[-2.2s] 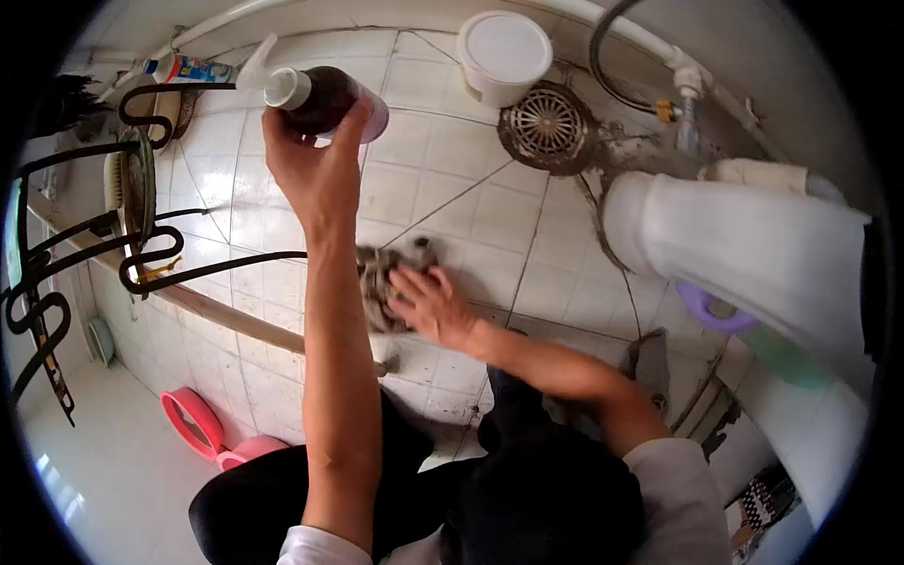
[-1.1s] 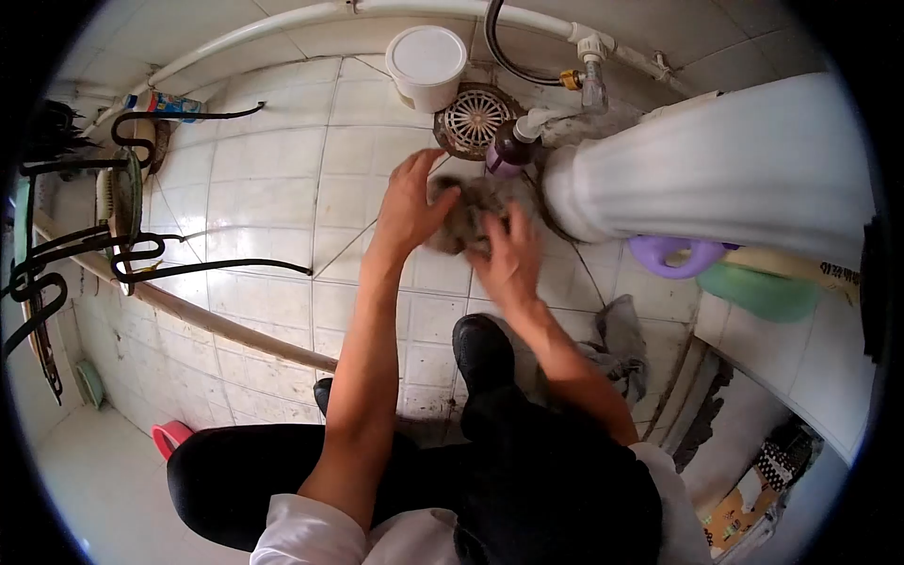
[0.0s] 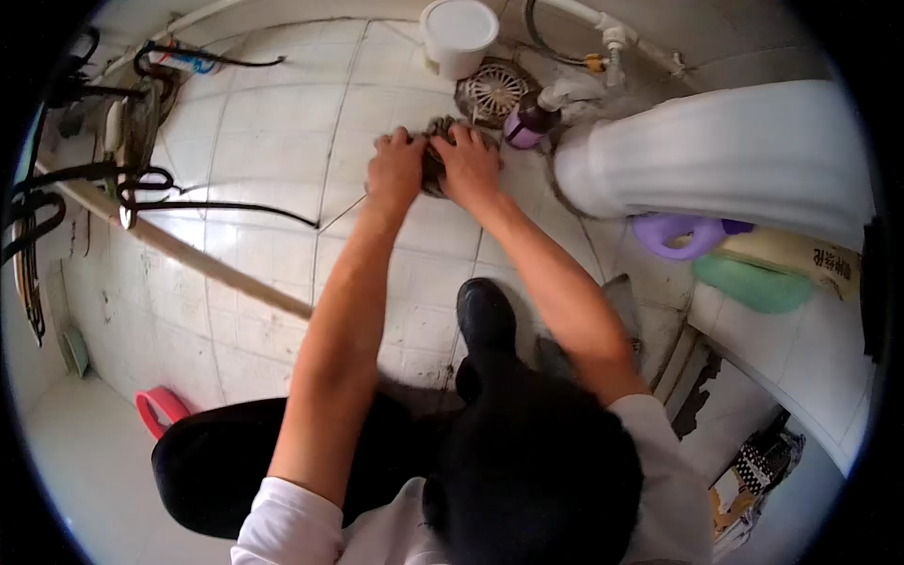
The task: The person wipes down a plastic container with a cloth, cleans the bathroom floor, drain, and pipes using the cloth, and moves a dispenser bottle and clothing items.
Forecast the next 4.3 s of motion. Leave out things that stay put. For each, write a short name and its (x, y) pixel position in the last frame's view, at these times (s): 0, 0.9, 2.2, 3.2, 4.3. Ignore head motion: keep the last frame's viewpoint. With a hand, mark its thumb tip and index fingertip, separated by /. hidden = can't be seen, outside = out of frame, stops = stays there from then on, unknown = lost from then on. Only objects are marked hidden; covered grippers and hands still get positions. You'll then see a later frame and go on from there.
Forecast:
brown towel with colored stripes: (438, 153) (518, 214) (541, 255) (537, 247) (453, 239)
light gray-blue garment: (610, 328) (610, 328) (610, 328) (610, 328) (569, 272)
left hand: (409, 169)/(421, 140) (503, 230)/(517, 209) (537, 255)/(533, 208) (533, 248)/(526, 203) (455, 237)/(456, 169)
right hand: (448, 172)/(436, 142) (523, 247)/(532, 228) (679, 241)/(679, 238) (686, 237)/(686, 233) (607, 300)/(623, 245)

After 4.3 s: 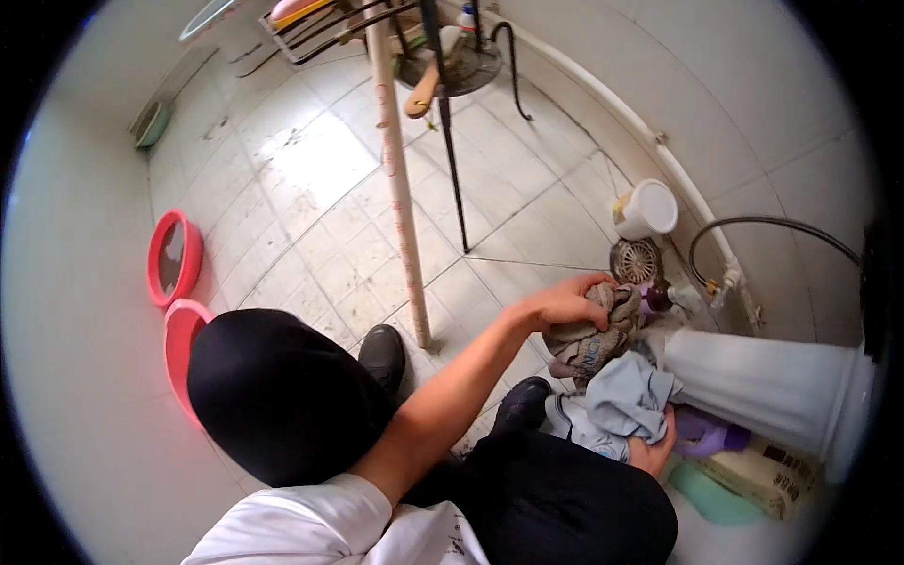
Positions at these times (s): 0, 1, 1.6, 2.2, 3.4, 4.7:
brown towel with colored stripes: (593, 329) (296, 249) (303, 239) (291, 246) (295, 232) (321, 229)
light gray-blue garment: (619, 403) (608, 274) (479, 151) (525, 134) (448, 160) (486, 193)
left hand: (603, 328)/(618, 292) (262, 244)/(295, 192) (275, 243)/(300, 214) (269, 256)/(286, 235) (272, 241)/(289, 219) (294, 234)/(314, 216)
right hand: (634, 432)/(663, 403) (637, 273)/(653, 246) (479, 122)/(473, 94) (498, 101)/(503, 88) (440, 142)/(438, 120) (501, 179)/(487, 159)

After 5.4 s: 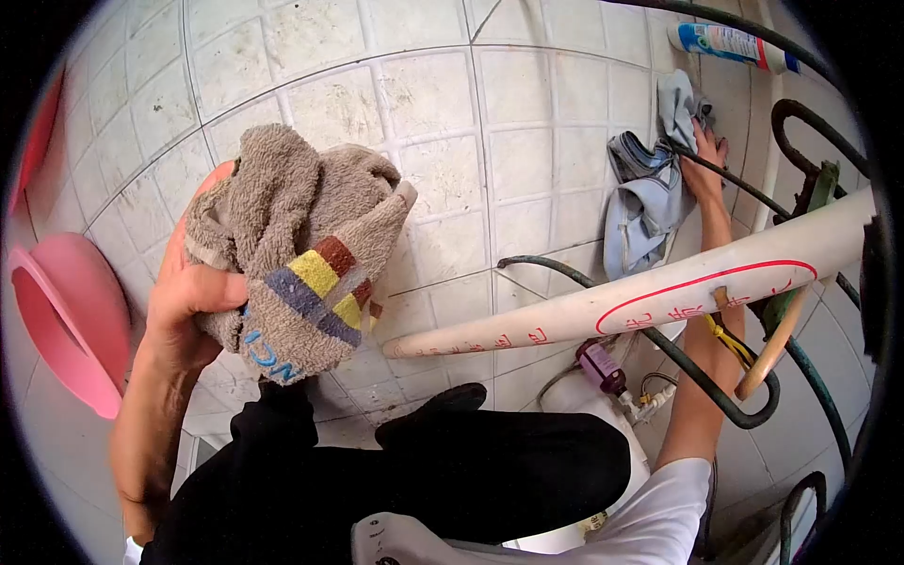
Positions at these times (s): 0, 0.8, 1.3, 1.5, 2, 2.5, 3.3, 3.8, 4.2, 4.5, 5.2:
brown towel with colored stripes: (298, 251) (315, 250) (313, 250) (314, 253) (314, 251) (316, 252) (305, 252) (312, 256) (347, 252) (360, 264) (353, 273)
light gray-blue garment: (654, 181) (519, 168) (583, 154) (488, 138) (580, 128) (580, 131) (508, 84) (634, 220) (597, 200) (486, 146) (481, 117)
left hand: (231, 294)/(263, 156) (244, 282)/(282, 159) (238, 281)/(273, 170) (243, 287)/(279, 156) (224, 268)/(275, 172) (227, 261)/(277, 181) (219, 265)/(263, 182) (234, 271)/(276, 177) (285, 278)/(304, 164) (295, 296)/(308, 171) (294, 308)/(328, 168)
right hand: (689, 148)/(694, 117) (573, 146)/(575, 130) (593, 153)/(635, 127) (526, 157)/(543, 104) (631, 144)/(633, 133) (664, 201)/(667, 177) (622, 123)/(600, 107) (666, 253)/(662, 247) (641, 215)/(659, 206) (565, 135)/(554, 81) (546, 92)/(545, 54)

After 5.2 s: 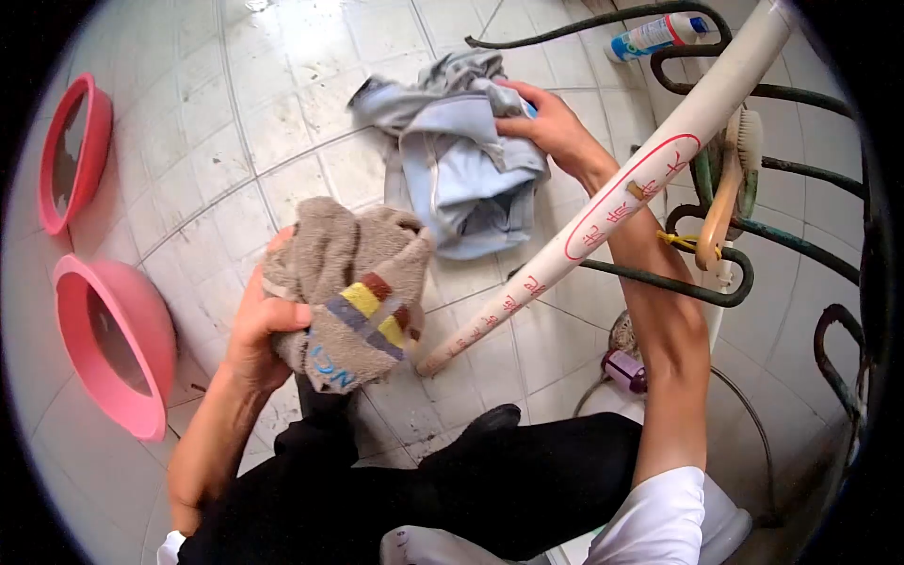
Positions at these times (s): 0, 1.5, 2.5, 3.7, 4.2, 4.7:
brown towel with colored stripes: (347, 292) outside (736, 513) (696, 294) (682, 201) (683, 186)
light gray-blue garment: (459, 158) (457, 140) stops
left hand: (302, 314)/(323, 220) outside/(730, 530) (708, 563)/(768, 476) (675, 302)/(712, 252) (688, 199)/(676, 166) (693, 196)/(682, 172)
right hand: (495, 122)/(490, 89) outside (717, 558)/(743, 442) (725, 296)/(706, 272) (696, 216)/(672, 207) (695, 207)/(685, 199)

